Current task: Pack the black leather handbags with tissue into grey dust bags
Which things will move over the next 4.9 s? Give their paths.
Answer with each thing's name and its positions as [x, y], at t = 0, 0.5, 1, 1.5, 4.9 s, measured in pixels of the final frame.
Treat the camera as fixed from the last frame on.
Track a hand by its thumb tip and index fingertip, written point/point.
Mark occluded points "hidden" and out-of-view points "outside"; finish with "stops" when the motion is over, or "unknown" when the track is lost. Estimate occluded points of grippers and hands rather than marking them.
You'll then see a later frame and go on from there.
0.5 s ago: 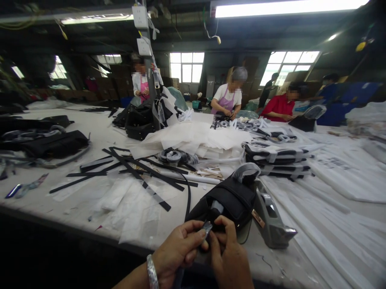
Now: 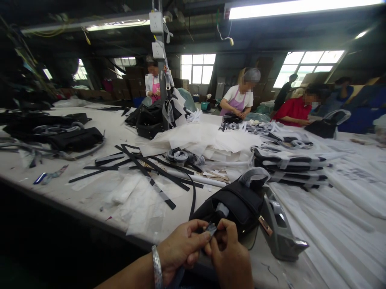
left hand: [214, 231]/[212, 230] [213, 232]/[207, 218] [211, 231]/[200, 210] [205, 228]/[208, 230] [143, 188]/[142, 186]
right hand: [211, 233]/[217, 227] [217, 252]/[227, 216] [223, 240]/[208, 218] [229, 240]/[227, 226] unknown

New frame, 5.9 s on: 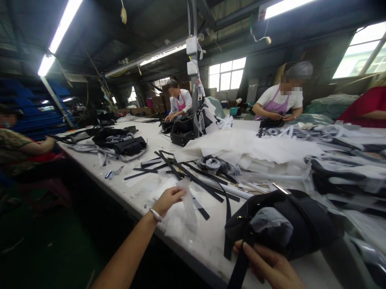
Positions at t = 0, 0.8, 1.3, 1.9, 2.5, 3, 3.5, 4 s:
black leather handbag: [280, 224] [277, 221] [272, 219] [266, 216] [268, 218] [270, 217] [276, 217] [271, 216]
clear plastic strap sleeve: [188, 206] [223, 264] [205, 276] outside [202, 287] [220, 275] [236, 241] [234, 241]
left hand: [186, 191]/[187, 193] [230, 250]/[231, 260] [206, 272]/[206, 272] [198, 277]/[205, 272] [200, 273]/[209, 272] [225, 247]/[230, 253] [239, 222]/[241, 223] [237, 227]/[237, 228]
right hand: [243, 244]/[234, 248] [243, 251]/[236, 249] [240, 242]/[236, 238] [233, 236]/[233, 232] [234, 239]/[232, 233] [239, 239]/[232, 236] [243, 240]/[239, 247] [241, 233]/[239, 240]

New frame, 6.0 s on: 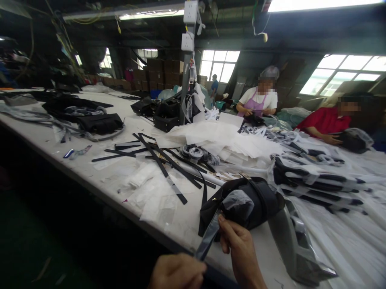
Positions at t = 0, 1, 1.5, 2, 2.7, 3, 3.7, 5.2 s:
black leather handbag: [240, 205] [245, 209] [245, 209] [243, 209] [242, 208] [239, 205] [240, 207] [251, 220]
clear plastic strap sleeve: [209, 235] [215, 225] [218, 225] [216, 225] [213, 230] [209, 231] [211, 230] [216, 244]
left hand: [200, 267]/[206, 266] [223, 228]/[217, 225] [224, 230]/[216, 225] [223, 229]/[216, 225] [219, 230]/[217, 230] [216, 231]/[216, 231] [214, 230]/[214, 222] [227, 247]/[223, 246]
right hand: [220, 216]/[220, 238] [263, 237]/[255, 244] [333, 252]/[318, 246] outside/[329, 287] [234, 240]/[230, 246] [219, 226]/[220, 235] [221, 231]/[218, 234] unknown

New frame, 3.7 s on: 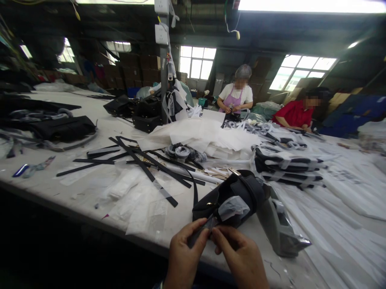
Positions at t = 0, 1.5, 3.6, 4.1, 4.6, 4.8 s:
black leather handbag: [229, 201] [240, 213] [239, 213] [242, 213] [238, 214] [235, 217]
clear plastic strap sleeve: [203, 230] [209, 244] hidden hidden hidden hidden
left hand: [207, 230]/[206, 221] [220, 246]/[216, 244] [240, 252]/[237, 228] [211, 176]/[220, 175] [218, 179]/[229, 177] [217, 181]/[219, 176]

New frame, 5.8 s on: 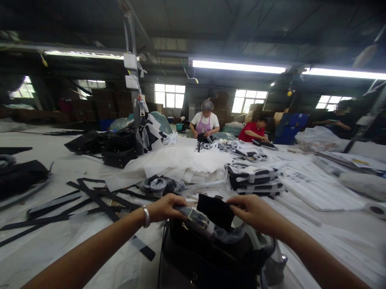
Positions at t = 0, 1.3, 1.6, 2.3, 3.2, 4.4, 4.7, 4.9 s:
black leather handbag: [214, 253] [204, 240] [208, 241] [201, 250] [202, 260] [199, 241] [194, 245] [191, 247]
white tissue sheet: hidden hidden hidden hidden hidden [177, 161] [167, 159] [164, 156]
left hand: [189, 219]/[191, 213] [185, 178]/[189, 182] [187, 192]/[194, 203] [175, 248]/[181, 228] outside/[205, 280] [190, 272]/[201, 260] unknown
right hand: [233, 208]/[225, 209] [244, 220]/[239, 212] [244, 230]/[246, 217] [237, 272]/[232, 241] outside/[212, 276] [195, 175]/[195, 175] [166, 166]/[165, 161] [166, 162]/[166, 161]

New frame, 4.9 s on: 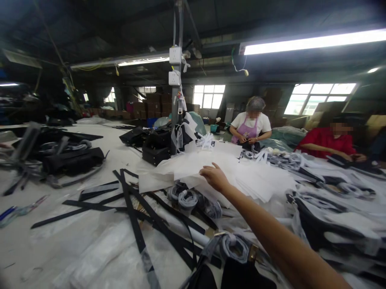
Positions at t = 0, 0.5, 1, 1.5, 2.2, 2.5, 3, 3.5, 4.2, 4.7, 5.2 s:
white tissue sheet: [199, 166] outside outside outside outside outside outside outside outside outside outside
right hand: [200, 174]/[200, 172] outside outside outside outside outside outside outside outside outside outside

